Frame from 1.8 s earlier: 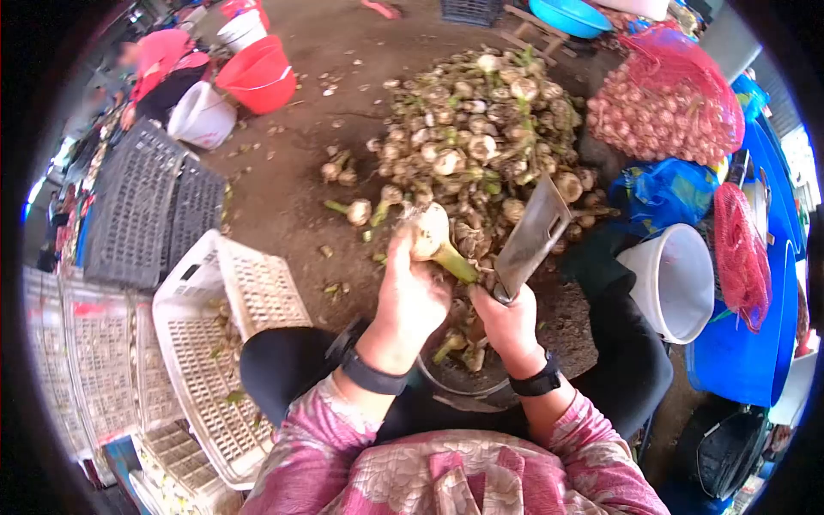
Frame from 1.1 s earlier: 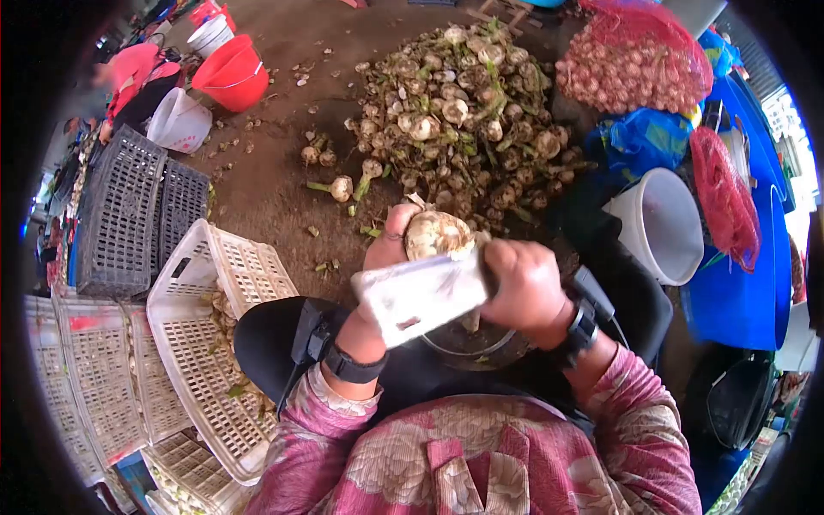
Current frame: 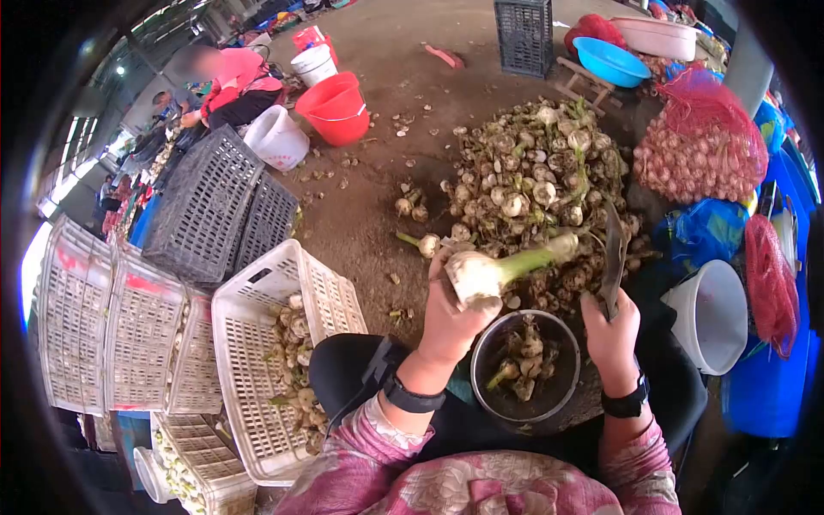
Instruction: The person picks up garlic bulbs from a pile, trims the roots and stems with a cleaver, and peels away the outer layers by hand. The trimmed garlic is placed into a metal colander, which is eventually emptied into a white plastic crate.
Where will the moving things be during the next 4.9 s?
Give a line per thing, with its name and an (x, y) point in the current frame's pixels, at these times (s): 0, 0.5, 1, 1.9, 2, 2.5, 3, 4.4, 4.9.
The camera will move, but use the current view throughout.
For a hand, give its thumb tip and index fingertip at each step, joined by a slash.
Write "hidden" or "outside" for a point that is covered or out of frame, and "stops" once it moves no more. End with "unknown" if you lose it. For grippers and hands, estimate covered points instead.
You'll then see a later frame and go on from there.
metal cleaver: (613, 257) (596, 274) (578, 283) (532, 305) (615, 277) (477, 372) (587, 270) hidden hidden
garlic bulb with long green stem: (475, 277) (511, 298) hidden hidden hidden hidden hidden hidden hidden
garlic bulb with shaggy roots: hidden hidden hidden (515, 260) (496, 264) (517, 320) (532, 299) hidden hidden
left hand: (501, 306)/(466, 248) (530, 322)/(518, 292) (543, 327)/(535, 310) (495, 266)/(519, 254) (489, 283)/(505, 257) (498, 291)/(516, 301) (536, 341)/(526, 267) (534, 324)/(531, 307) (531, 313)/(527, 299)
right hand: (586, 296)/(592, 294) (577, 310)/(581, 314) (594, 239)/(600, 246) (528, 321)/(544, 316) (557, 314)/(571, 317) (537, 363)/(552, 352) (584, 309)/(593, 310) (573, 276)/(590, 282) (589, 284)/(601, 285)

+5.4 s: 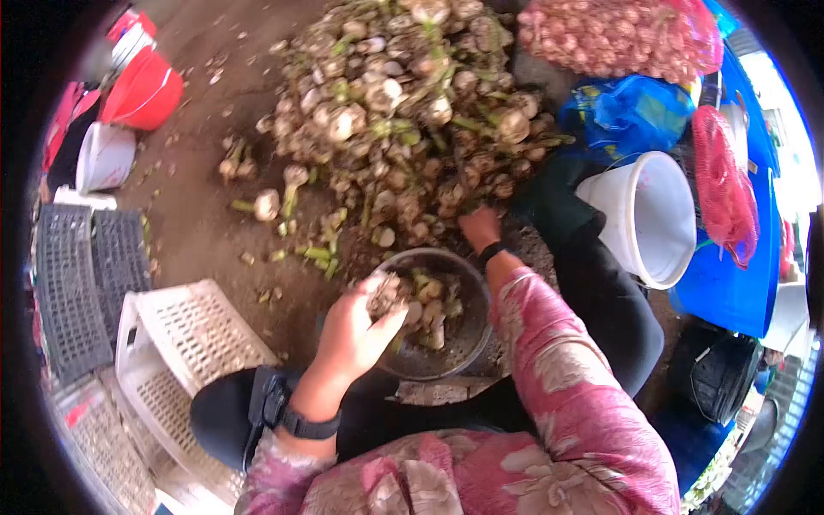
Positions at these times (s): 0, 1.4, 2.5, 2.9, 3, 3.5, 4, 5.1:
metal cleaver: (463, 180) (382, 339) (451, 246) (417, 283) (466, 228) (760, 342) (546, 309) (638, 310)
garlic bulb with thick stem: hidden (301, 395) (254, 378) (220, 424) (283, 359) hidden hidden hidden
dirty garlic bulb with stalk: hidden hidden hidden hidden hidden hidden (535, 340) (535, 410)
left hand: (397, 310)/(387, 284) (369, 430)/(347, 379) (286, 437)/(216, 323) (243, 440)/(190, 349) (313, 390)/(278, 313) (401, 326)/(392, 289) (380, 332)/(375, 306) (398, 358)/(385, 323)
right hand: (463, 215)/(472, 214) (438, 363)/(459, 344) (439, 318)/(452, 305) (431, 315)/(439, 301) (449, 297)/(461, 284) (708, 337)/(701, 341) (537, 345)/(545, 341) (555, 416)/(555, 384)

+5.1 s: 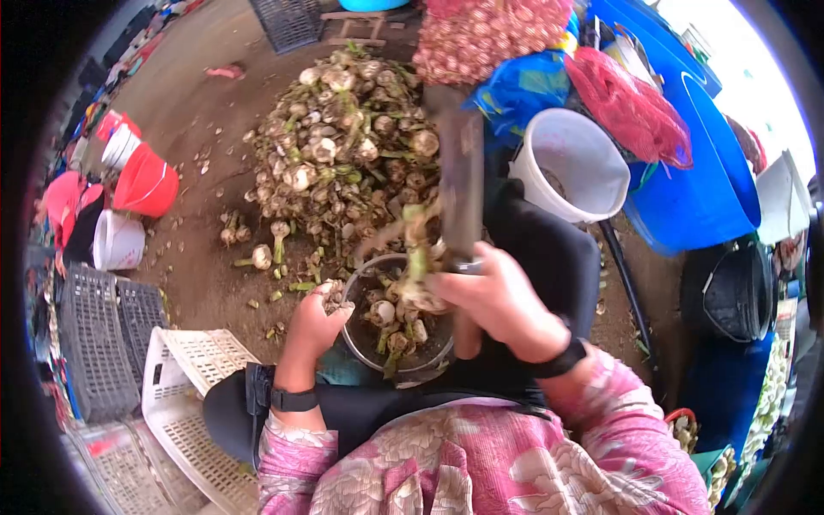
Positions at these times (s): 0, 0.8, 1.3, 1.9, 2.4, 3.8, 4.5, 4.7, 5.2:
metal cleaver: (461, 180) (423, 108) (362, 145) (352, 189) (315, 314) (370, 228) (359, 196) (321, 228) (409, 170)
large garlic bulb with green stem: (424, 143) (418, 139) (314, 212) (263, 274) (286, 273) (285, 294) (245, 271) (241, 288) (341, 299)
left hand: (349, 309)/(339, 288) (365, 292)/(358, 269) (324, 252)/(285, 216) (261, 287)/(277, 262) (266, 284)/(289, 257) (312, 321)/(287, 271) (259, 303)/(232, 245) (249, 298)/(226, 259) (354, 315)/(336, 286)
right hand: (435, 281)/(440, 268) (415, 143)/(429, 136) (330, 201)/(332, 210) (353, 253)/(367, 238) (365, 318)/(369, 292) (395, 261)/(403, 253) (365, 245)/(376, 241) (337, 259)/(351, 257) (396, 212)/(410, 208)

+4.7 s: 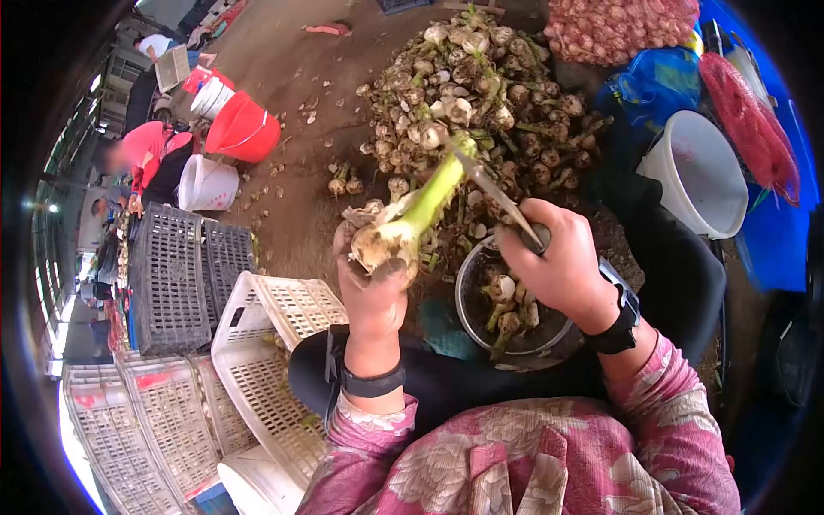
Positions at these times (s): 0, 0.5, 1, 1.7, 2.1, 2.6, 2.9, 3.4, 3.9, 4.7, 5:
metal cleaver: (492, 193) (566, 147) (508, 156) (481, 171) (495, 115) (462, 235) (436, 314) (514, 168) (524, 196) (462, 220) (456, 206)
large garlic bulb with green stem: (385, 247) (477, 272) hidden hidden hidden hidden hidden hidden hidden hidden hidden
garlic bulb with thin stem: hidden hidden hidden hidden (471, 184) (413, 249) (439, 259) (419, 230) (446, 246) hidden hidden
left hand: (400, 262)/(366, 211) (491, 292)/(472, 256) (499, 273)/(487, 249) (495, 260)/(484, 235) (479, 228)/(445, 186) (435, 266)/(435, 238) (466, 277)/(450, 246) (450, 259)/(406, 198) (461, 266)/(442, 228) (500, 268)/(490, 244) (490, 261)/(477, 232)
right hand: (508, 232)/(522, 232) (551, 189)/(561, 187) (518, 191)/(527, 177) (490, 203)/(502, 189) (476, 162)/(466, 167) (505, 259)/(519, 238) (490, 294)/(499, 269) (513, 223)/(521, 221) (519, 244)/(526, 240) (496, 229)/(494, 218) (490, 216)/(489, 205)

